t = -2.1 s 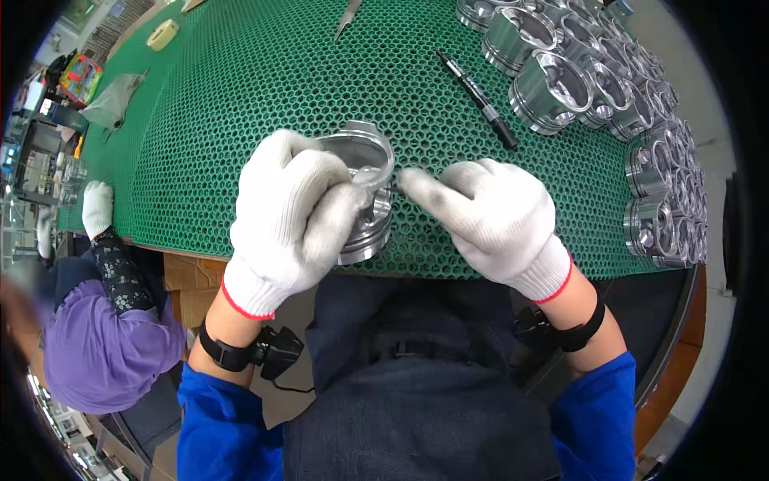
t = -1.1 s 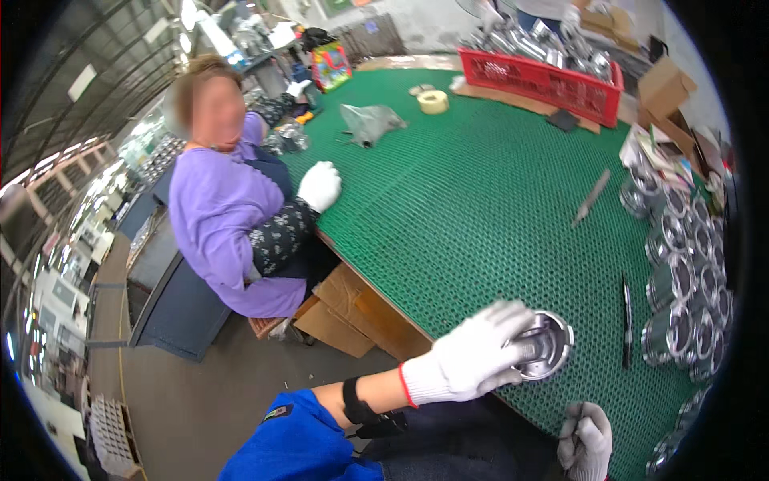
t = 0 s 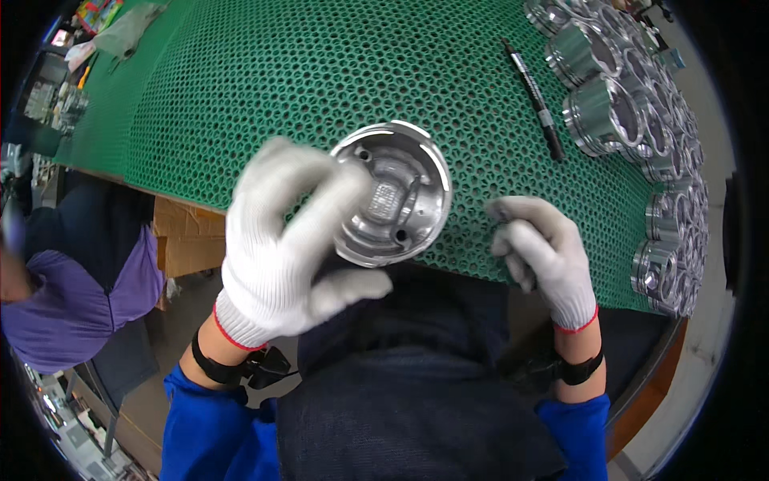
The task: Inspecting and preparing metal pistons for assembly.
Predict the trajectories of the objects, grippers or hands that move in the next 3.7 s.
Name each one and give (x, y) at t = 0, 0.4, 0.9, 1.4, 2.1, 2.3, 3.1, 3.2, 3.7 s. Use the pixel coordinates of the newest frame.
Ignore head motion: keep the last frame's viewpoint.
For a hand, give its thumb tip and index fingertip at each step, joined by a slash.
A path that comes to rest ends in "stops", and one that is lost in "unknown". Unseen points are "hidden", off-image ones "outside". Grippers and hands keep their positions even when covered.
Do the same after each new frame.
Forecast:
shiny metal piston: (388, 194) (386, 199) (392, 199) (402, 199) (395, 205) (396, 202) (401, 127) (389, 91) outside
black marker pen: (536, 101) (536, 101) (532, 86) (639, 219) (455, 215) (447, 214) (553, 168) (552, 174) (554, 176)
thin metal deburring scraper: (503, 216) (526, 215) (550, 153) hidden (618, 314) (626, 299) (531, 263) (530, 270) (535, 279)
left hand: (375, 268)/(357, 181) (344, 408)/(350, 310) (376, 266)/(315, 146) (391, 257)/(331, 136) (388, 262)/(325, 140) (387, 261)/(327, 140) (420, 175)/(377, 137) (440, 63)/(387, 73) outside
right hand: (508, 233)/(489, 214) (532, 229)/(509, 209) (550, 166)/(539, 124) (681, 356)/(699, 302) (493, 284)/(504, 218) (499, 275)/(517, 191) (527, 254)/(538, 227) (529, 259)/(535, 224) (534, 265)/(537, 236)

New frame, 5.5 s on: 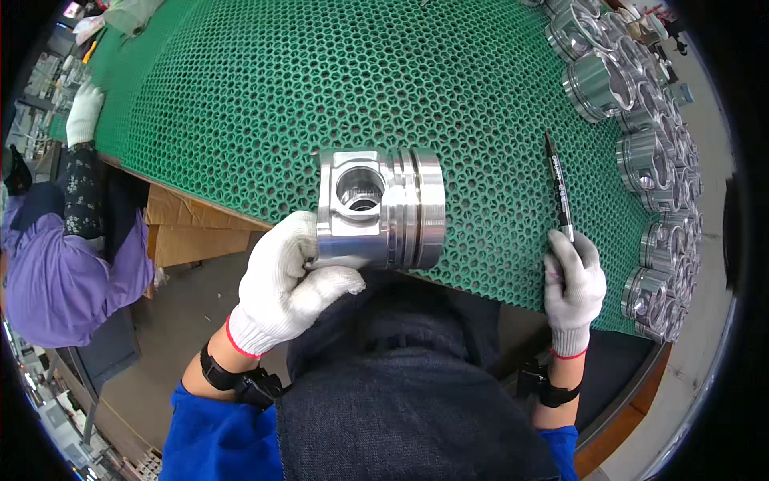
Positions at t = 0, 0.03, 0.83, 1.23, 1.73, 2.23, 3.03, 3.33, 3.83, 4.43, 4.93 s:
shiny metal piston: (380, 209) (378, 209) (381, 208) (382, 205) (423, 220) (455, 223) (466, 213) (451, 189) (444, 237) (439, 228) (474, 186)
black marker pen: (560, 192) (559, 192) (561, 193) (569, 177) stops
thin metal deburring scraper: hidden hidden hidden hidden (506, 233) (536, 254) (567, 278) (506, 199) (471, 259) (580, 292) (482, 202)
left hand: (362, 276)/(350, 243) (362, 277)/(350, 244) (363, 279)/(354, 243) (361, 270)/(354, 234) (381, 302)/(375, 273) (416, 297)/(434, 269) (449, 298)/(450, 261) (427, 153)/(424, 135) (423, 317)/(436, 297) (453, 360)/(447, 321) (445, 193)/(445, 175)
right hand: (551, 256)/(554, 233) (551, 256)/(554, 232) (552, 259)/(554, 232) (557, 250)/(564, 216) (557, 258)/(537, 220) (542, 301)/(534, 286) (581, 263)/(553, 248) (529, 237)/(522, 193) (488, 282)/(488, 247) (600, 270)/(554, 238) (523, 225)/(510, 191)

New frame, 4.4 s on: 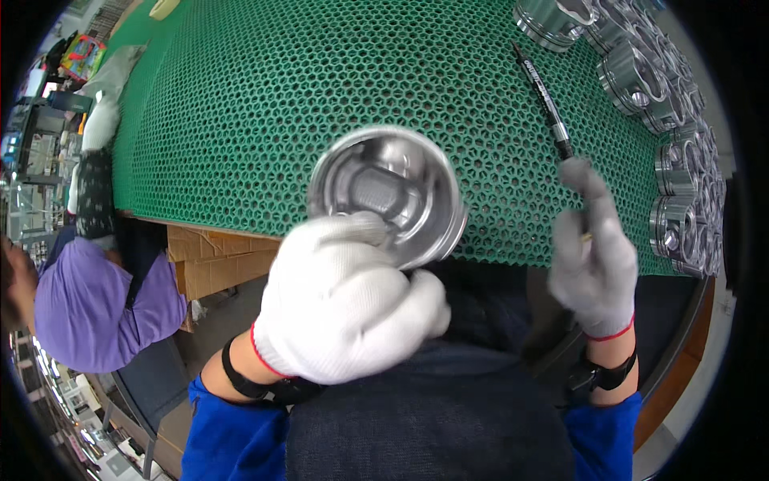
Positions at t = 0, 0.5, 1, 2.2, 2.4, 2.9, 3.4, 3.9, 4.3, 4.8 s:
shiny metal piston: (387, 197) (406, 143) (391, 189) (230, 67) (230, 67) (230, 67) hidden hidden hidden hidden
shiny metal piston: (674, 228) (674, 228) (674, 228) (558, 198) (439, 150) (448, 163) (402, 209) (352, 161) (344, 201) (374, 210)
thin metal deburring scraper: (586, 237) (443, 163) (498, 205) (569, 277) (542, 221) hidden hidden hidden hidden hidden
left hand: (447, 336)/(425, 293) (391, 163)/(382, 145) (363, 253)/(341, 154) (263, 179)/(254, 144) (284, 192)/(280, 165) (380, 228)/(414, 190) (349, 286)/(371, 265) (352, 242)/(329, 211) (327, 270)/(320, 236) (346, 286)/(344, 261)
right hand: (602, 205)/(545, 183) (500, 176)/(469, 142) (510, 215)/(487, 199) (574, 255)/(576, 227) (539, 206)/(528, 158) (560, 221)/(558, 187) (563, 217)/(562, 188) (567, 222)/(565, 192) (565, 218)/(564, 187) (563, 220)/(561, 188)

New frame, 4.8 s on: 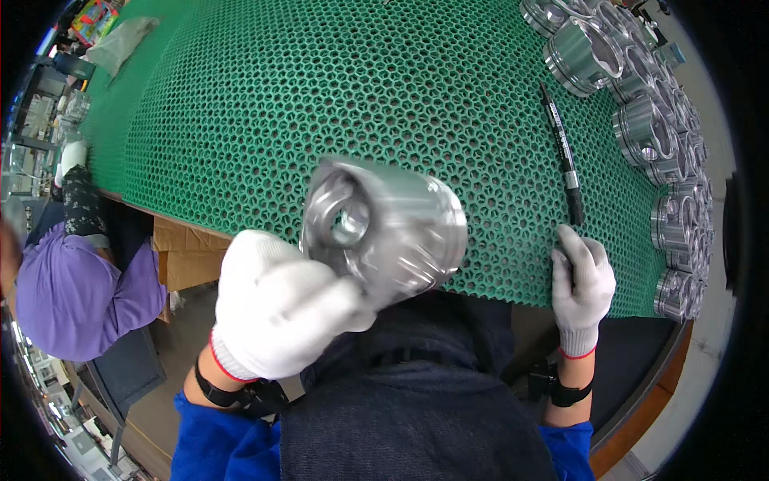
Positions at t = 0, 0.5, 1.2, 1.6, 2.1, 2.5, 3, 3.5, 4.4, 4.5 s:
shiny metal piston: (382, 231) (423, 257) (423, 257) (423, 257) (468, 187) (466, 207) (460, 246) (472, 185) (455, 217) (462, 219)
thin metal deburring scraper: hidden hidden hidden hidden hidden (511, 226) (551, 327) (593, 344) (647, 365) (650, 365)
left hand: (349, 308)/(354, 286) (301, 271)/(268, 252) (279, 205)/(256, 175) (296, 208)/(279, 175) (492, 180)/(490, 156) (484, 266)/(496, 245) (468, 318)/(462, 288) (463, 257)/(465, 221) (406, 341)/(405, 212) (411, 376)/(408, 236)
right hand: (559, 256)/(563, 227) (561, 262)/(565, 230) (554, 279)/(559, 241) (563, 265)/(558, 232) (569, 258)/(562, 204) (544, 256)/(536, 221) (560, 284)/(513, 285) (634, 249)/(613, 191) (650, 345)/(656, 342) (653, 348)/(657, 347)

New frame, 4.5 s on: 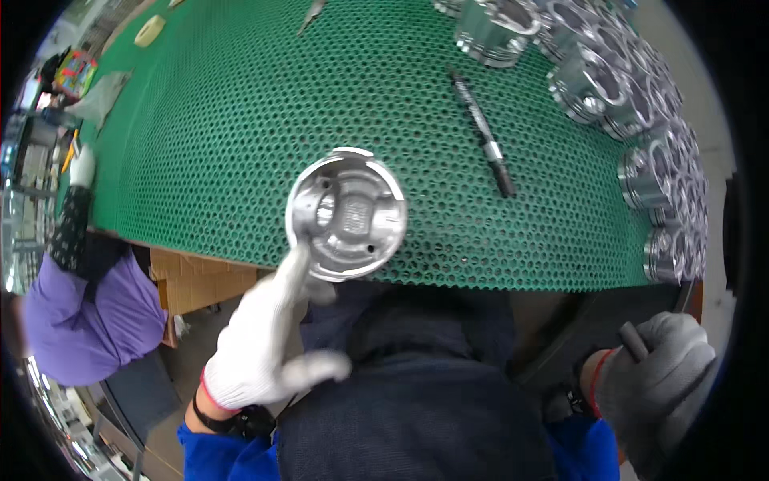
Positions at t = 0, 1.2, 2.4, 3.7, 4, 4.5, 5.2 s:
shiny metal piston: (346, 214) (164, 146) stops
shiny metal piston: (664, 255) (582, 229) (387, 203) (321, 208) (367, 186) (354, 226) (321, 188)
thin metal deburring scraper: (634, 342) hidden hidden (544, 236) (422, 173) (461, 311) (568, 233)
left hand: (341, 365)/(306, 236) (227, 244)/(223, 218) (340, 263)/(342, 230) (326, 256)/(312, 232) (370, 166)/(359, 148) (379, 303)/(377, 275) (329, 247)/(313, 218)
right hand: (634, 321)/(641, 319) (591, 292)/(594, 270) (534, 232)/(530, 205) (548, 251)/(529, 201) (481, 201)/(441, 164) (439, 286)/(413, 286) (557, 224)/(526, 157)

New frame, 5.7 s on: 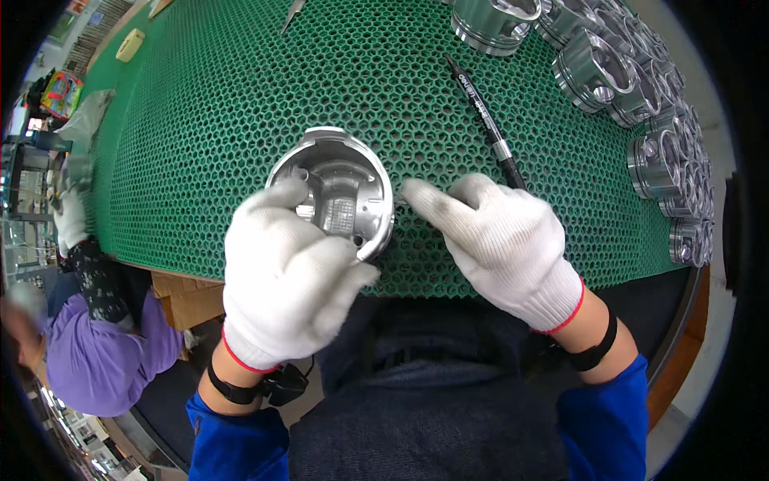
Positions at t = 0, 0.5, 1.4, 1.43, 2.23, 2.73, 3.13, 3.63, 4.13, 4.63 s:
shiny metal piston: (332, 196) (341, 213) (164, 172) (164, 172) (164, 172) (164, 172) (164, 172) hidden hidden hidden
shiny metal piston: (592, 71) (592, 71) (602, 99) (596, 109) (371, 209) (321, 249) (334, 262) (369, 200) (370, 205) (377, 237)
thin metal deburring scraper: (400, 202) (480, 216) (612, 144) (613, 160) (565, 258) (547, 253) (523, 239) (479, 215) (438, 223) (509, 297)
left hand: (357, 263)/(347, 244) (341, 303)/(281, 210) (198, 247)/(170, 225) (211, 261)/(182, 240) (333, 279)/(340, 253) (310, 315)/(284, 275) (331, 339)/(306, 309) (358, 218)/(347, 198) (386, 279)/(381, 258) (401, 310)/(361, 279)
right hand: (450, 220)/(413, 188) (494, 238)/(464, 211) (598, 147)/(610, 130) (594, 165)/(606, 146) (526, 269)/(526, 225) (516, 273)/(513, 234) (528, 228)/(514, 181) (508, 238)/(480, 197) (483, 254)/(453, 214) (505, 263)/(466, 264)

